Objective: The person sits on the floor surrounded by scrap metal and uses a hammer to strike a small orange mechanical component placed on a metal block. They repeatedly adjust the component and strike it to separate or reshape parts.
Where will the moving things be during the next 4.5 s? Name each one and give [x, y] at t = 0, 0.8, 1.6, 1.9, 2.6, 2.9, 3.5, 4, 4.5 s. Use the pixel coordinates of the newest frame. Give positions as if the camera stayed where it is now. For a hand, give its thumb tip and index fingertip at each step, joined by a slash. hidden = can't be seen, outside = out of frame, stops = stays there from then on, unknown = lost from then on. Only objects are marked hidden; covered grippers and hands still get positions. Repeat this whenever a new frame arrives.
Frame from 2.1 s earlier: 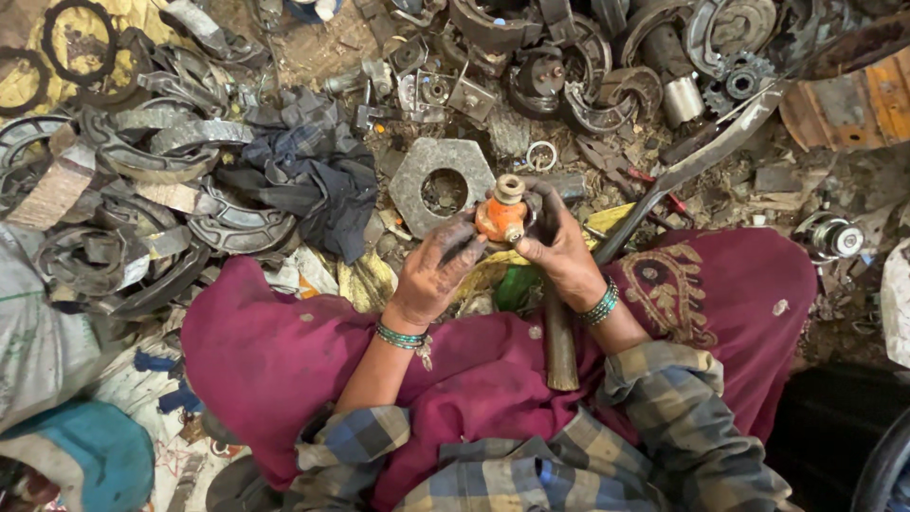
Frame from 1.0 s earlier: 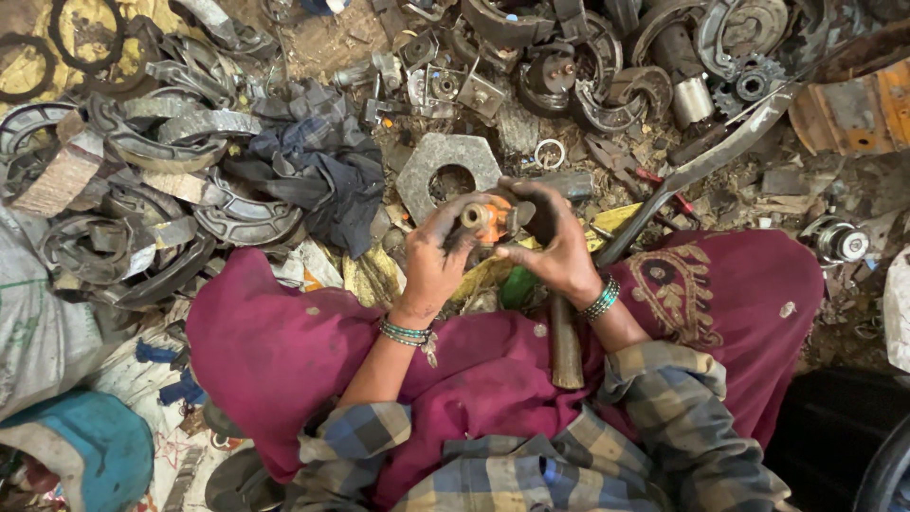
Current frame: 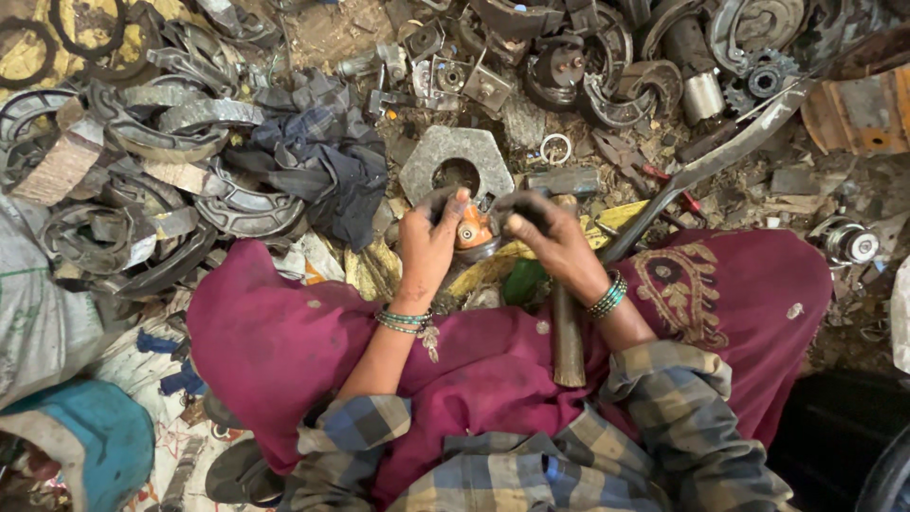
orange metal valve component: [473, 230] [471, 204] [475, 185] [484, 187] [486, 176] [488, 196] [485, 200] [484, 192] [486, 191]
wooden-handled hammer: [566, 279] [565, 270] [570, 260] [554, 259] [560, 267] [552, 274] [561, 274] [565, 260] [553, 256]
left hand: [464, 196]/[460, 193] [487, 221]/[467, 169] [469, 212]/[466, 188] [471, 217]/[476, 192] [470, 219]/[479, 191] [466, 225]/[475, 200] [495, 223]/[471, 176] [490, 217]/[468, 169] [478, 200]/[467, 167]
right hand: [510, 222]/[504, 209] [552, 207]/[570, 177] [553, 262]/[576, 221] [538, 271]/[570, 218] [543, 277]/[578, 223] [536, 280]/[562, 230] [542, 284]/[575, 227] [545, 264]/[579, 211] [539, 257]/[572, 208]

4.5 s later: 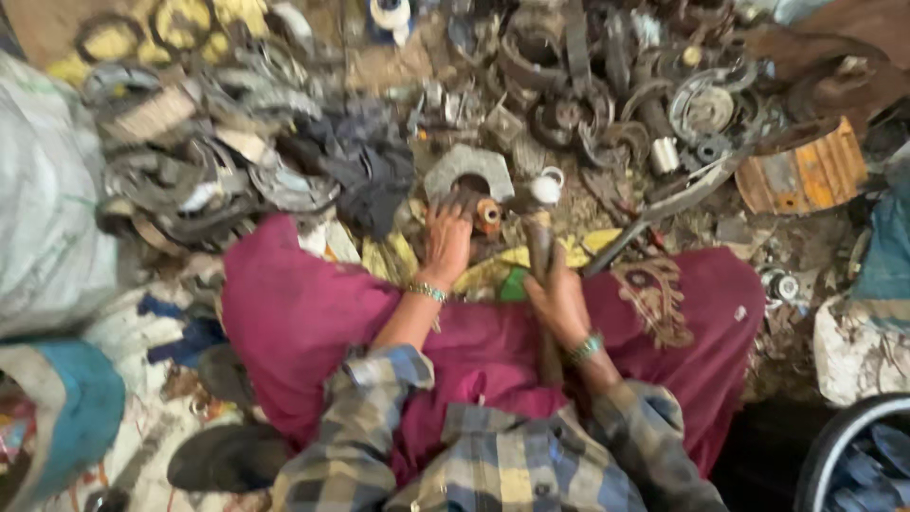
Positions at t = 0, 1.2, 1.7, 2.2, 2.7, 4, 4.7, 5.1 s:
orange metal valve component: [486, 216] [480, 219] [479, 215] [479, 216] [475, 217] [470, 195] [495, 206] [484, 206]
wooden-handled hammer: [542, 270] [542, 274] [560, 258] [597, 265] [570, 258] [551, 289] stops
left hand: [477, 224]/[473, 192] [478, 240]/[468, 191] [481, 239]/[464, 191] [479, 243]/[464, 192] [476, 241]/[463, 187] [479, 214]/[460, 205] [493, 233]/[492, 199] [480, 230]/[479, 189]
right hand: [529, 272]/[559, 234] [528, 270]/[555, 238] [531, 275]/[566, 238] [568, 285]/[607, 251] [552, 263]/[584, 230] [539, 277]/[549, 266] stops

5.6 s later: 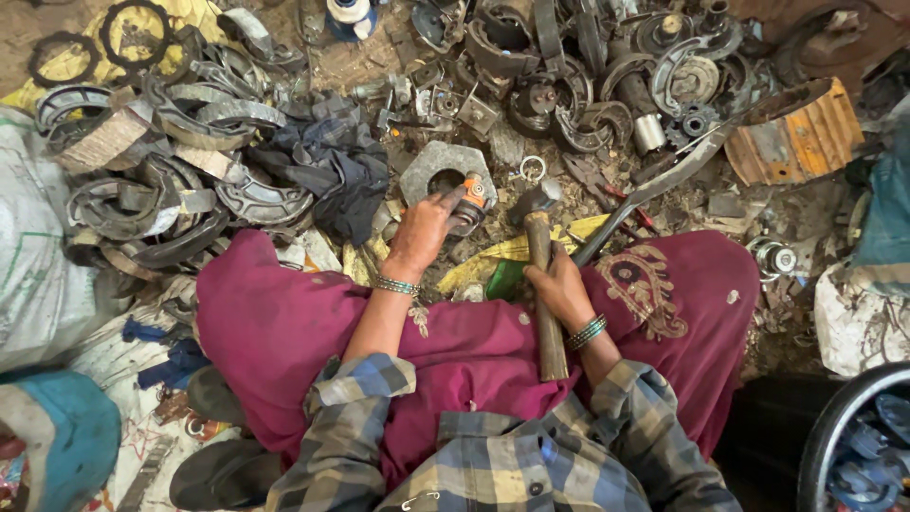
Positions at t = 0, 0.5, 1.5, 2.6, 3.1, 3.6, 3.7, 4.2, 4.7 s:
orange metal valve component: [471, 201] [473, 201] [459, 196] [455, 201] [458, 204] [450, 203] [449, 204] [448, 191] [460, 220]
wooden-handled hammer: [543, 277] [562, 257] [590, 241] [526, 276] [597, 264] [549, 276] stops
left hand: [457, 220]/[464, 185] [448, 214]/[467, 192] [432, 214]/[453, 188] [444, 221]/[443, 201] [445, 226]/[446, 204] [447, 220]/[445, 187] [454, 229]/[449, 184] [464, 213]/[446, 168] [477, 211]/[450, 198]
right hand: [529, 267]/[544, 246] [534, 272]/[570, 231] [568, 253]/[608, 212] [514, 275]/[544, 239] [546, 282]/[592, 244] [540, 262]/[546, 249] [538, 259]/[541, 253] [539, 258]/[536, 259] [539, 258]/[536, 260]

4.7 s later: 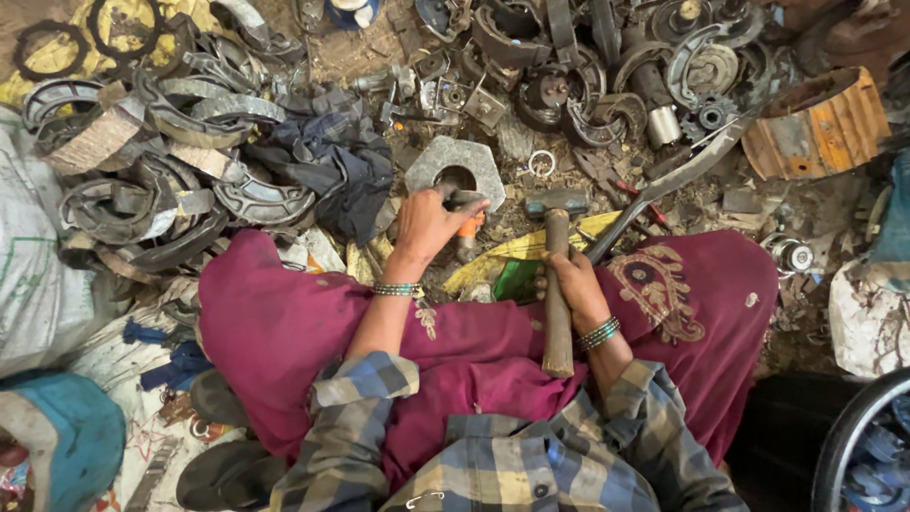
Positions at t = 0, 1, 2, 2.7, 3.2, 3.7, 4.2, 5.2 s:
orange metal valve component: [468, 216] [486, 219] [471, 195] [469, 191] [478, 197] [472, 194] [469, 194] [466, 187]
wooden-handled hammer: [557, 277] [558, 277] [556, 276] [553, 271] [562, 246] [618, 242] [598, 240] [659, 242]
left hand: [486, 207]/[457, 193] [488, 214]/[486, 188] [466, 185]/[464, 159] [469, 196]/[459, 159] [472, 202]/[466, 171] [468, 200]/[461, 169] [465, 198]/[461, 173] [449, 190]/[454, 174]
right hand: [548, 255]/[545, 256] [550, 254]/[546, 256] [547, 255]/[546, 252] [541, 257]/[545, 252] [536, 265]/[570, 221] [580, 263]/[629, 217] [572, 256]/[611, 212] [601, 257]/[662, 222]

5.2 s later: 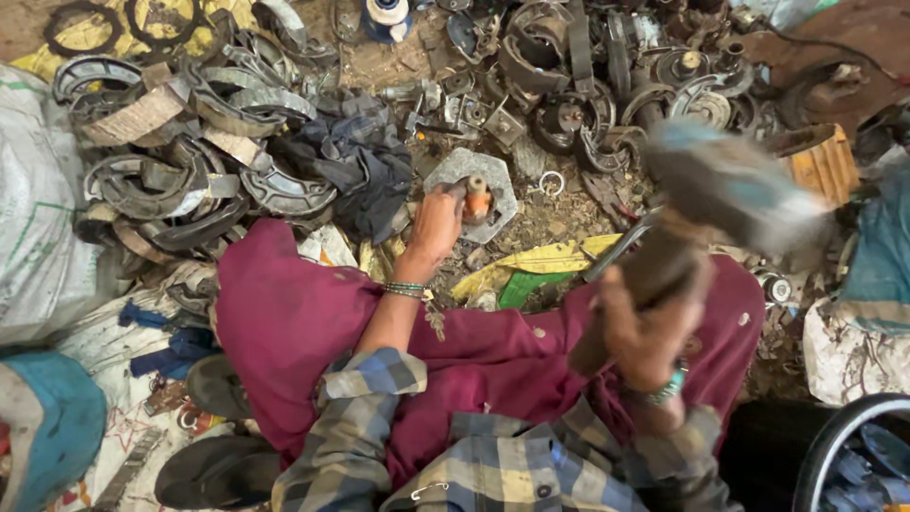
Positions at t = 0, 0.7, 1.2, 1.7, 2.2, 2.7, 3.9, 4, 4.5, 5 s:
orange metal valve component: [475, 201] [478, 200] [485, 201] [476, 205] [495, 218] [494, 216] [485, 201] [490, 200] [517, 226] [511, 227]
wooden-handled hammer: [665, 259] [550, 286] [548, 284] [546, 286] [546, 287] [615, 278] [559, 294] stops
left hand: [459, 202]/[465, 188] [482, 217]/[466, 183] [484, 222]/[475, 180] [486, 230]/[476, 182] [491, 242]/[496, 192] [494, 241]/[493, 194] [504, 223]/[479, 204] [509, 220]/[484, 207] [520, 228]/[514, 226] [500, 218]/[487, 232]
right hand: [611, 270]/[669, 241] [537, 284]/[553, 257] [534, 278]/[551, 253] [532, 278]/[548, 255] [531, 276]/[551, 253] [581, 292]/[627, 259] [545, 279]/[569, 268] [551, 273]/[575, 249] [550, 228]/[524, 229] [537, 242]/[518, 234]

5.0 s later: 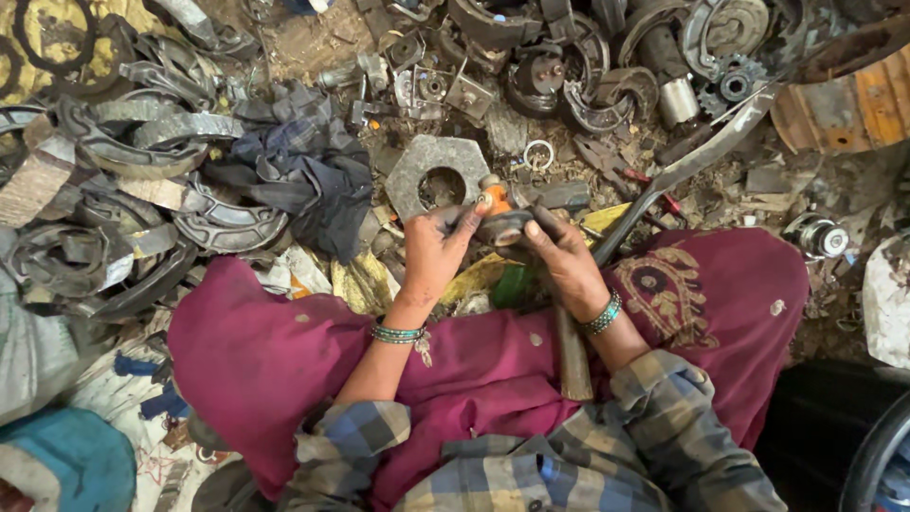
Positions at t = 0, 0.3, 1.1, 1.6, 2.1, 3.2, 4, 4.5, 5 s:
orange metal valve component: [499, 212] [506, 218] [501, 217] [515, 206] [508, 219] [527, 247] [510, 236] [509, 229] [506, 237]
left hand: [481, 207]/[473, 220] [488, 212]/[476, 221] [487, 211]/[472, 214] [478, 204]/[469, 185] [504, 234]/[494, 201] [535, 256]/[498, 243] [501, 220]/[488, 231] [486, 208]/[480, 218] [482, 205]/[479, 214]
right hand: [530, 226]/[510, 215] [533, 221]/[512, 208] [523, 226]/[506, 214] [551, 217]/[530, 219] [554, 208]/[520, 211] [558, 225]/[528, 234] [531, 240]/[521, 213] [507, 259]/[526, 199] [502, 266]/[536, 206]

